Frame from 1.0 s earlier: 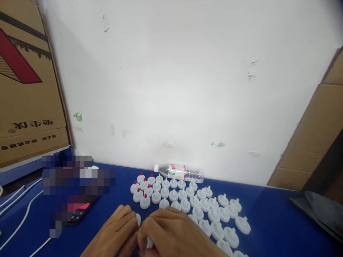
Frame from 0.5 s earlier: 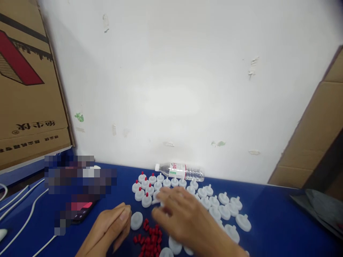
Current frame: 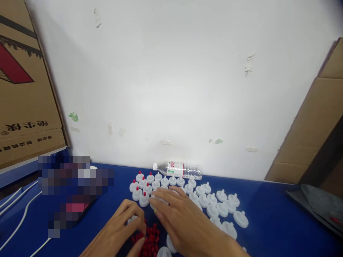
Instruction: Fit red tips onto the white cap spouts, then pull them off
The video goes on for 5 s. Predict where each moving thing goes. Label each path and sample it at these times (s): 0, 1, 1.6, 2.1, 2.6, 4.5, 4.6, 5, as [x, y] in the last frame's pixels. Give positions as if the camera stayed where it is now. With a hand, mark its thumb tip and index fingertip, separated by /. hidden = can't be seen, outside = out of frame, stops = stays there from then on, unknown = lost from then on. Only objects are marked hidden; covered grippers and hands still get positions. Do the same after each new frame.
white spout cap: [144, 201] [142, 200] [139, 217] [152, 193] hidden [146, 201] stops
white spout cap: [137, 194] [137, 194] [137, 194] [137, 194] [137, 194] [184, 154] [174, 159] [144, 211]
right hand: [159, 211]/[145, 204] [137, 206]/[140, 201] [137, 228]/[133, 212] [151, 191]/[149, 193] [145, 204]/[140, 209] [181, 156]/[181, 151] [172, 164]/[172, 156] [135, 226]/[131, 184]

